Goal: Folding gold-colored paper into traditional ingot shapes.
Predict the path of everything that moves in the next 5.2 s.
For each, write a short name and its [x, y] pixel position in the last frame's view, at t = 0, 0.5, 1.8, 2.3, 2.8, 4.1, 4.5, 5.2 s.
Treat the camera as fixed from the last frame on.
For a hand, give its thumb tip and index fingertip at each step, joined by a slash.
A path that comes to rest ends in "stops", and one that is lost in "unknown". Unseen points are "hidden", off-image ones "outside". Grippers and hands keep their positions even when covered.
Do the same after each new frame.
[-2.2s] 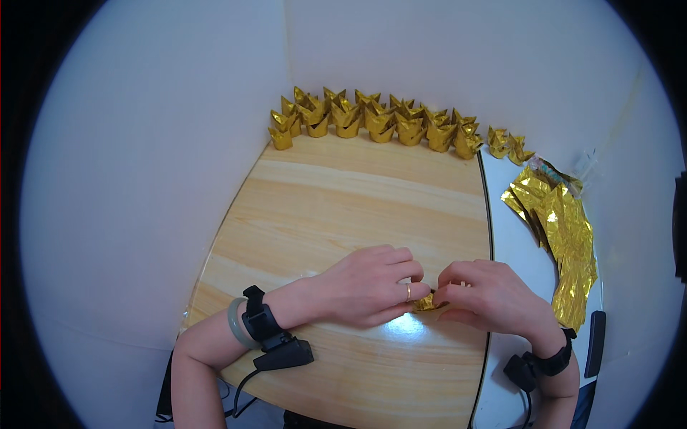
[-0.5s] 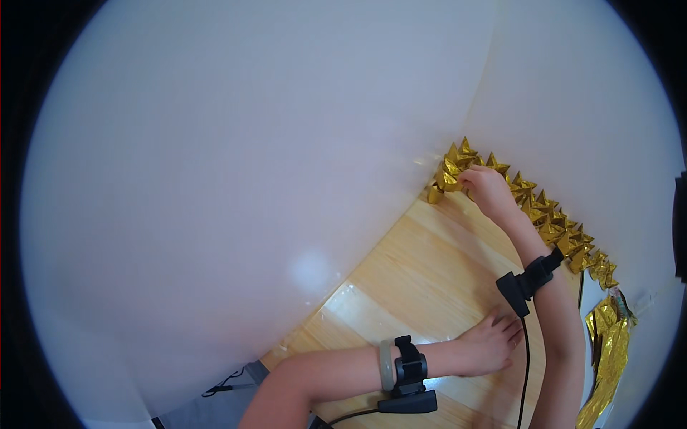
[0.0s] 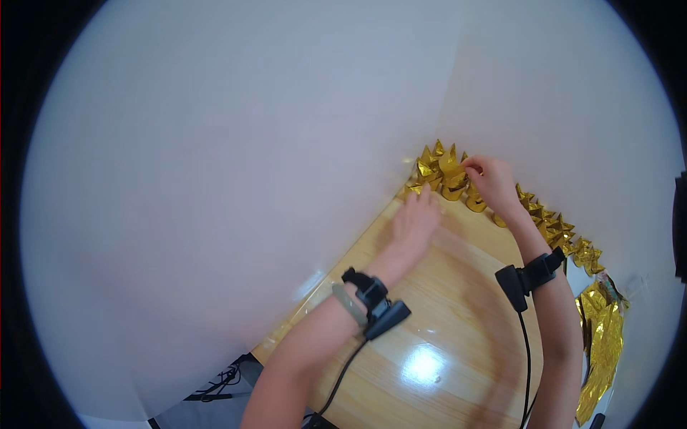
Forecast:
gold paper ingot: [452, 172] [440, 174] [416, 195] [410, 185] [407, 181] [419, 188] stops
left hand: [426, 218]/[428, 206] [420, 205]/[418, 197] [434, 244]/[433, 242] [441, 253]/[440, 251] [440, 253]/[439, 250] [443, 256]/[446, 249] stops
right hand: [466, 168]/[463, 162] [456, 172]/[453, 167] [438, 194]/[440, 175] [416, 207]/[426, 198] [401, 201]/[420, 191] [428, 194]/[435, 183] [429, 189]/[438, 177] [578, 346]/[585, 348]

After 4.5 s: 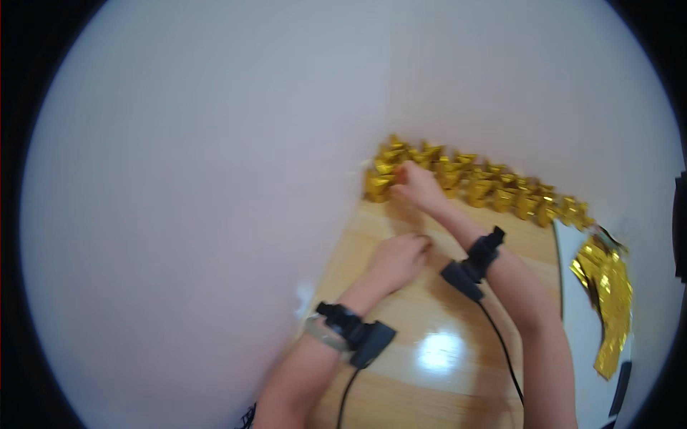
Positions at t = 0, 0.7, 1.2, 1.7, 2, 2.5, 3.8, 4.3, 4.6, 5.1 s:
gold foil paper sheet: hidden hidden [595, 274] [593, 235] [522, 316] [488, 341] [491, 341] [494, 330] [490, 331] [486, 327]
left hand: [420, 254]/[424, 244] [420, 255]/[421, 243] [475, 318]/[477, 282] [489, 306]/[500, 260] [508, 331]/[531, 289] [476, 363]/[482, 312] [456, 355]/[463, 344] [475, 382]/[491, 339] [478, 389]/[499, 345] [477, 365]/[493, 332]
right hand: [387, 189]/[394, 174] [584, 302]/[591, 301] [582, 296]/[589, 287] [603, 271]/[603, 267] [551, 294]/[540, 302] [476, 370]/[497, 315] [519, 356]/[522, 323] [520, 343]/[539, 295] [562, 394]/[580, 331] [541, 344]/[532, 303]

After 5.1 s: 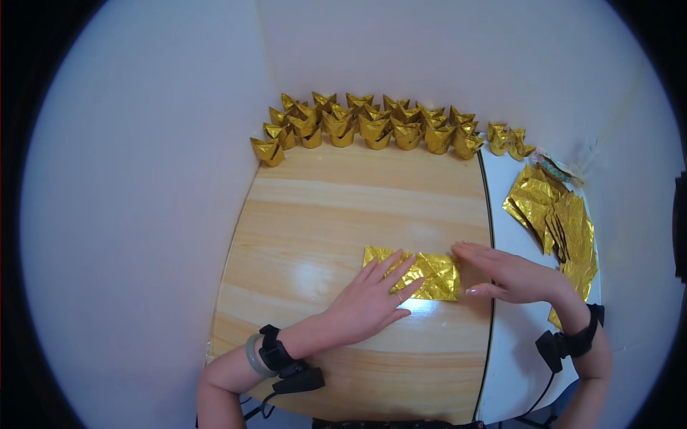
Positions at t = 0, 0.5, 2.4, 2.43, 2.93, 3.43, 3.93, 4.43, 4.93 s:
gold foil paper sheet: [411, 275] [396, 267] [395, 262] [395, 262] [387, 262] [383, 261] [380, 259] [390, 249] [409, 268]
left hand: [406, 315]/[420, 280] [410, 312]/[417, 273] [372, 290]/[395, 278] [372, 289]/[394, 278] [394, 295]/[397, 277] [393, 294]/[385, 288] [394, 289]/[403, 282] [383, 274]/[384, 268] [389, 296]/[398, 262]
right hand: [471, 297]/[461, 248] [417, 300]/[412, 238] [427, 295]/[417, 249] [428, 293]/[417, 249] [425, 298]/[412, 270] [428, 289]/[418, 262] [428, 285]/[412, 270] [435, 295]/[421, 283] [421, 298]/[414, 253]

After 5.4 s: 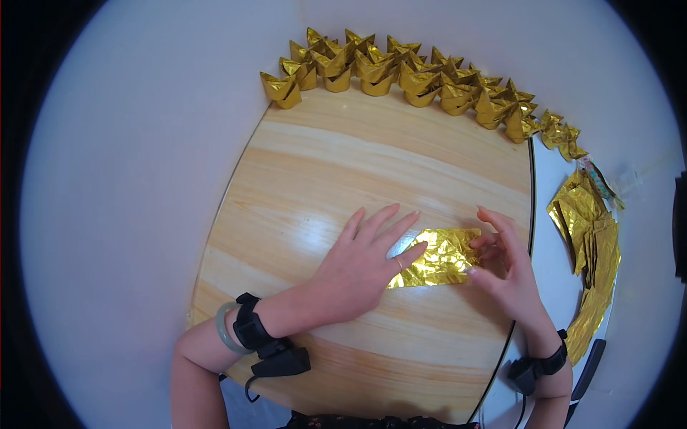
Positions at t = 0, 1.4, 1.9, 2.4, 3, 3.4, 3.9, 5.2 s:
gold foil paper sheet: [435, 258] [435, 277] [428, 270] [431, 269] [420, 278] [435, 264] [426, 259] [426, 255]
left hand: [382, 272]/[423, 245] [407, 287]/[432, 286] [400, 307]/[417, 301] [403, 306]/[424, 294] [400, 283]/[413, 256] [403, 279]/[413, 275] [397, 273]/[423, 240] [399, 281]/[414, 255]
right hand: [458, 280]/[475, 215] [471, 287]/[456, 286] [458, 267]/[465, 254] [460, 264]/[470, 251] [457, 270]/[469, 258] [469, 272]/[468, 264] [428, 308]/[436, 246] [433, 313]/[459, 241]

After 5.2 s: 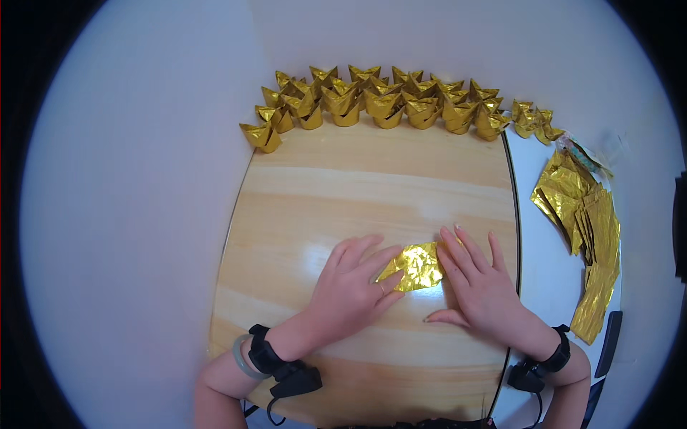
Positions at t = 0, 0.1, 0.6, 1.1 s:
gold foil paper sheet: [416, 267] [420, 267] [427, 297] [422, 303]
left hand: [396, 295]/[405, 269] [399, 300]/[409, 277] [406, 326]/[416, 306] [403, 313]/[402, 303]
right hand: [433, 320]/[447, 248] [434, 308]/[439, 258] [448, 312]/[444, 304] [442, 300]/[446, 285]

